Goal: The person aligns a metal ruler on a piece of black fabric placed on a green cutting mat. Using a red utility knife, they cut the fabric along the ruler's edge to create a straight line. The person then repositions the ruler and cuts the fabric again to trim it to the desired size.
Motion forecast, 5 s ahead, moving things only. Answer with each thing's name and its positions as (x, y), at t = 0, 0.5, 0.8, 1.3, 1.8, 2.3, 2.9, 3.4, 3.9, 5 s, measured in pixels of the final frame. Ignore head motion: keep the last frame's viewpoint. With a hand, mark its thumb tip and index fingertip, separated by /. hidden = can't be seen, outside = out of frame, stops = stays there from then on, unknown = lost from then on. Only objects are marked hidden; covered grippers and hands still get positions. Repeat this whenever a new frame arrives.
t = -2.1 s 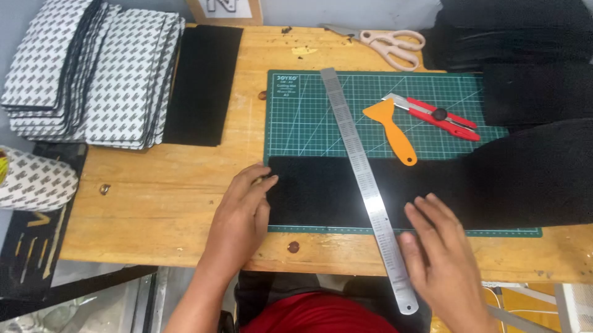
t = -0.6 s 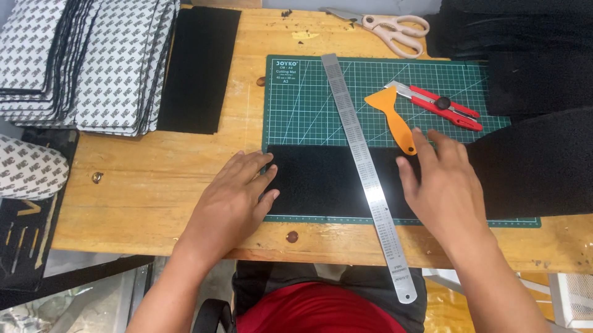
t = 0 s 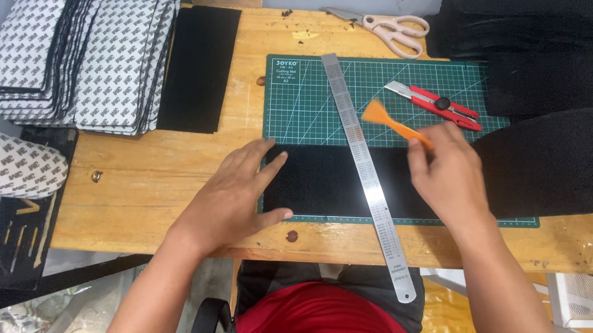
orange plastic scraper: (394, 126) (402, 221) (371, 253) (355, 242) (305, 223) (279, 225) (353, 260) (337, 269) (342, 258) (376, 262)
left hand: (289, 214)/(284, 155) (286, 196)/(291, 169) (287, 213)/(293, 177) (292, 180)/(286, 159) (294, 164)/(295, 156) (299, 158)/(304, 148) (301, 161)/(304, 153) stops
right hand: (417, 142)/(418, 140) (431, 247)/(413, 212) (384, 279)/(373, 242) (372, 267)/(360, 231) (321, 244)/(313, 213) (291, 247)/(287, 213) (358, 286)/(364, 249) (349, 294)/(341, 261) (360, 287)/(347, 254) (401, 292)/(387, 255)

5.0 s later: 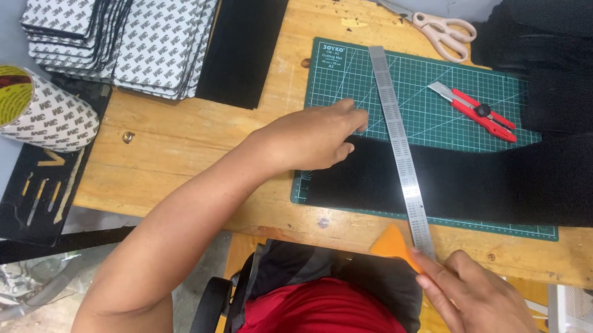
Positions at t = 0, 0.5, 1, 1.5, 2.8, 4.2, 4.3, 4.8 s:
orange plastic scraper: (406, 254) (304, 218) (307, 169) (478, 188) hidden (284, 128) (298, 72) (285, 108)
left hand: (348, 149)/(350, 138) (348, 152)/(352, 142) (318, 125)/(314, 104) (266, 190)/(267, 189) (331, 214)/(332, 196) (227, 212)/(233, 206) (230, 211)/(235, 206) (325, 221)/(323, 201)
right hand: (425, 286)/(415, 249) (315, 246)/(312, 216) (329, 204)/(318, 166) (499, 222)/(500, 186) unknown

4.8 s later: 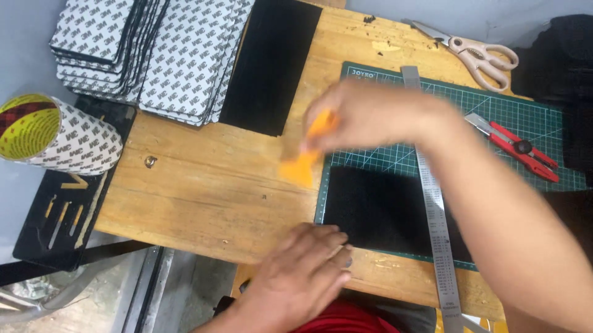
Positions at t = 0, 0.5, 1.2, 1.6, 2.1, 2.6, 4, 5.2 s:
orange plastic scraper: (310, 148) (297, 177) (364, 29) (393, 54) (535, 235) (486, 248) (476, 141) (476, 141)
left hand: (349, 274)/(347, 251) (366, 276)/(358, 242) (371, 271)/(360, 245) (370, 273)/(359, 244) (353, 251)/(353, 220) (359, 249)/(356, 215) (351, 236)/(360, 211) (347, 240)/(358, 209)
right hand: (309, 143)/(313, 139) (302, 174)/(299, 174) (357, 34)/(366, 30) (405, 49)/(396, 39) (519, 252)/(535, 245) (480, 261)/(508, 266) (510, 276)/(502, 244) (508, 276)/(500, 248)

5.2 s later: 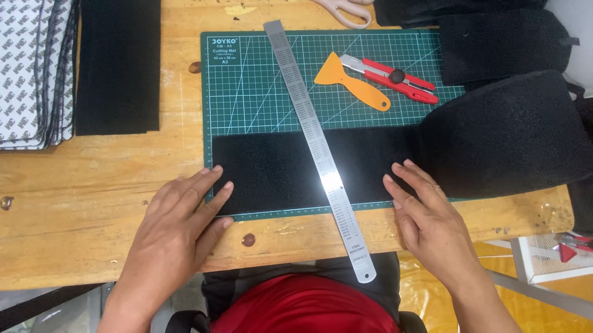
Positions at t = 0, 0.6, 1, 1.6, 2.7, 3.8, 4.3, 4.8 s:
left hand: (230, 220)/(231, 185) (228, 220)/(229, 186) (230, 223)/(214, 178) (229, 223)/(214, 180) (219, 224)/(215, 189) (192, 218)/(208, 183) (208, 211)/(210, 182) (213, 210)/(213, 182)
right hand: (399, 204)/(384, 181) (399, 205)/(387, 182) (476, 210)/(497, 199) (471, 206)/(486, 198) (384, 208)/(379, 184) (387, 205)/(380, 182) stops

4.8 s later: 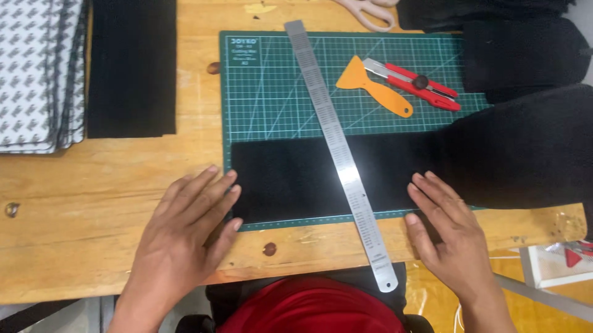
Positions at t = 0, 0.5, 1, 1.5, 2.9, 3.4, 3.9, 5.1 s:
left hand: (240, 220)/(239, 191) (239, 220)/(241, 190) (240, 220)/(241, 191) (239, 220)/(241, 191) (233, 230)/(239, 186) (325, 237)/(307, 177) (338, 236)/(294, 169) (301, 201)/(278, 159)
right hand: (410, 217)/(408, 188) (419, 214)/(412, 188) (417, 214)/(413, 189) (418, 214)/(411, 189) stops

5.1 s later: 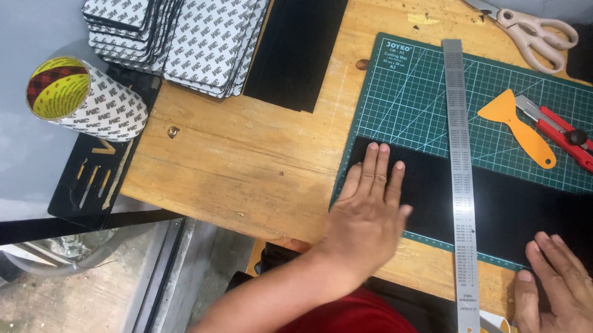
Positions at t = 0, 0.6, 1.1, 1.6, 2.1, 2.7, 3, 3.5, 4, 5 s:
left hand: (412, 210)/(400, 164) (370, 205)/(387, 164) (370, 207)/(389, 166) (368, 208)/(390, 166) (367, 208)/(391, 166) (372, 207)/(393, 165) (372, 207)/(393, 165) (322, 173)/(375, 168) (341, 149)/(359, 146) (454, 301)/(478, 283)
right hand: (526, 268)/(530, 245) (524, 270)/(528, 243) (530, 272)/(535, 244) (531, 273)/(536, 243) (532, 272)/(539, 243) (530, 274)/(535, 240) (525, 279)/(513, 239) stops

